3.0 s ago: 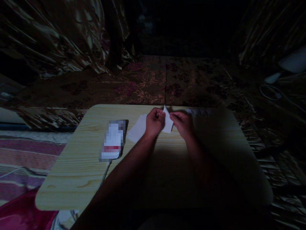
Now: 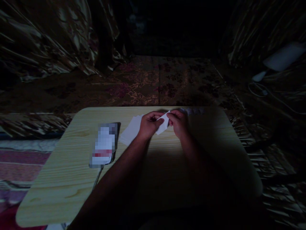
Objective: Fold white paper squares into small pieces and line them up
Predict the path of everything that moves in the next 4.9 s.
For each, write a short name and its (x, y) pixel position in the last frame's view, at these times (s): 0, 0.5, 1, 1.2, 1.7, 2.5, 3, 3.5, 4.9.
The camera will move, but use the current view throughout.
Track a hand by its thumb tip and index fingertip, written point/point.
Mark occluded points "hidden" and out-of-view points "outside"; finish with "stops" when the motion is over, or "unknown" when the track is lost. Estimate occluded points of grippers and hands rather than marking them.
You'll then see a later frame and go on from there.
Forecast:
left hand: (166, 120)/(164, 115) (165, 120)/(164, 115) (165, 120)/(164, 115) (165, 120)/(164, 115) (166, 120)/(165, 116) (165, 120)/(164, 116) (165, 120)/(165, 116) (165, 119)/(164, 115) (160, 116)/(159, 112)

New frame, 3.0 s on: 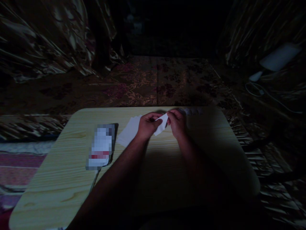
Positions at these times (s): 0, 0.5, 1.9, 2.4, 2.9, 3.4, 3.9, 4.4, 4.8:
folded white paper: (162, 124) (161, 124) (159, 120) (157, 119) (155, 117) (159, 121) stops
left hand: (163, 121)/(162, 116) (163, 120)/(162, 116) (158, 117)/(157, 113) (156, 116)/(154, 112) (154, 115)/(151, 110) (159, 117)/(158, 113) stops
right hand: (168, 112)/(167, 115) (164, 114)/(167, 119) (161, 117)/(162, 120) (160, 117)/(160, 120) (159, 118)/(160, 122) (161, 117)/(164, 121) (162, 116)/(165, 121) (165, 114)/(166, 118) (165, 115)/(166, 118)

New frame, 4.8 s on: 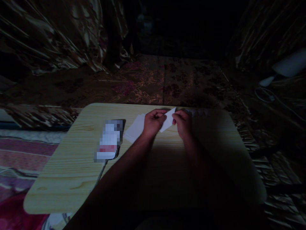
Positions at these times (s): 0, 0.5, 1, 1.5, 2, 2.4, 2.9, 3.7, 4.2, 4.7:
left hand: (167, 116)/(166, 112) (169, 118)/(169, 115) (167, 117)/(167, 113) (166, 117)/(166, 114) (165, 116)/(164, 115) (162, 114)/(163, 113) (161, 113)/(162, 112) (165, 114)/(163, 113) (167, 116)/(166, 115) (167, 116)/(165, 114)

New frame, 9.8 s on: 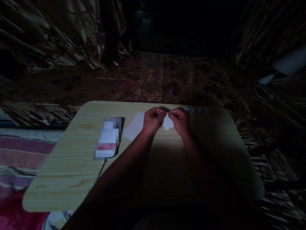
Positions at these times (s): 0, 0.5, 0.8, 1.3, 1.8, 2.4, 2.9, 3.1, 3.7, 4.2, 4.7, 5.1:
right hand: (169, 113)/(169, 115) (168, 113)/(169, 115) (168, 113)/(169, 115) (169, 113)/(169, 115) (171, 112)/(171, 114) (173, 111)/(174, 113) (175, 110)/(174, 111) (172, 111)/(172, 113) stops

